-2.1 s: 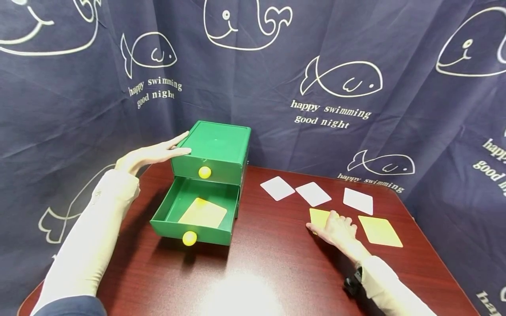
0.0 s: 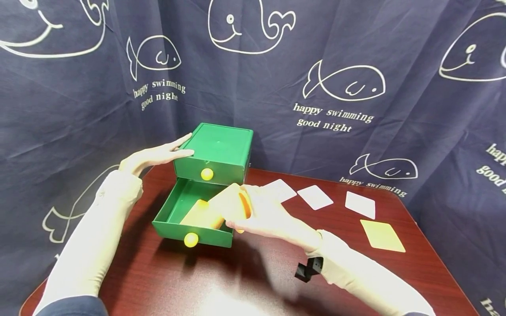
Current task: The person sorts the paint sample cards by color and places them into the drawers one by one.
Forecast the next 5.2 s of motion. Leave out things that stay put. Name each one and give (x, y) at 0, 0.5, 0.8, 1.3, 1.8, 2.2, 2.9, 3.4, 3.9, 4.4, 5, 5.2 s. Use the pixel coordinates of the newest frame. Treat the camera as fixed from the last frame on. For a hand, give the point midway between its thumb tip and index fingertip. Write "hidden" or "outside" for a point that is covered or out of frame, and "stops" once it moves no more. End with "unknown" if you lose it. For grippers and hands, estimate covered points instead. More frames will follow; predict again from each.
yellow paint sample card: hidden (206, 203) (204, 205) (213, 216) stops
yellow paint sample card: (383, 236) (383, 236) (383, 236) (383, 236) (380, 234) (378, 234) (370, 229) (353, 219) (339, 214) (320, 211) (298, 209) (291, 209)

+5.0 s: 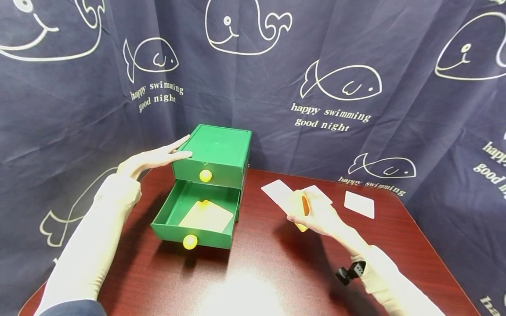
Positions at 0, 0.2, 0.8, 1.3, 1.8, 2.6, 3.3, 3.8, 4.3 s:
yellow paint sample card: (296, 209) (290, 209) hidden hidden hidden (219, 219) stops

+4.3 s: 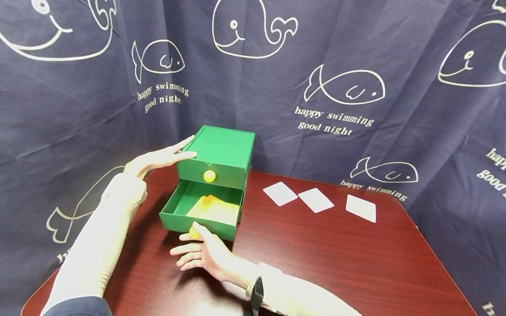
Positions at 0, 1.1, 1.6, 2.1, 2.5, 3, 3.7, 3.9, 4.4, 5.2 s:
green drawer with yellow knob: (202, 210) (208, 196) (210, 194) stops
green drawer with yellow knob: hidden hidden (211, 208) (211, 208) (211, 208) (211, 209) (210, 211) (208, 214) (206, 221) (204, 228)
right hand: (188, 232) (198, 212) (202, 203) (205, 198) (201, 213) (207, 213) (204, 221) (201, 227) (197, 242) (192, 263)

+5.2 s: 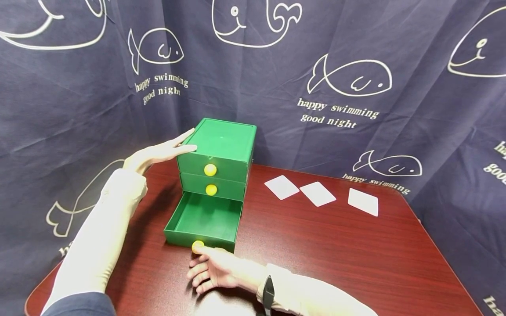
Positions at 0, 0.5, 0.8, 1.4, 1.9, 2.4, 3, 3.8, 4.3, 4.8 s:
pale pink paint sample card: (281, 187) (281, 187) (281, 187) (278, 187) (275, 186) (268, 199) (263, 217) (225, 222) (211, 218) (217, 227)
right hand: (193, 259) (250, 215) (279, 180) (285, 185) (283, 186) (276, 198) (271, 218) (230, 231) (217, 223) (253, 208)

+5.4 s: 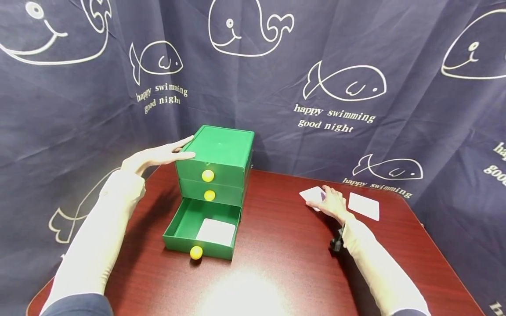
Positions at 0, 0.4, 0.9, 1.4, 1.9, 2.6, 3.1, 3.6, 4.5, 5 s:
pale pink paint sample card: (314, 197) (313, 197) (312, 196) (300, 197) (284, 207) (260, 221) (243, 226) (217, 223) (213, 230) (213, 230)
right hand: (320, 195) (321, 197) (320, 196) (308, 198) (291, 208) (267, 224) (245, 230) (225, 229) (329, 191) unknown

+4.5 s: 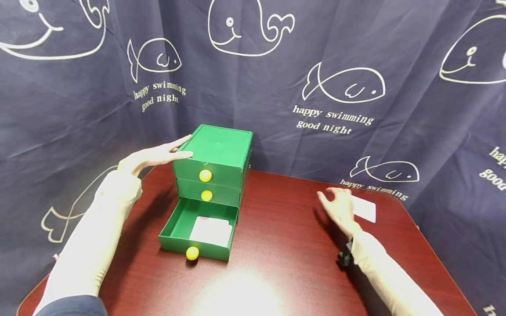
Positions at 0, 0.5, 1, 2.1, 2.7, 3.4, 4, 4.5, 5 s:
pale pink paint sample card: (363, 208) (356, 204) (350, 201) (303, 200) (269, 213) (230, 222) (210, 222) (210, 231) (210, 231)

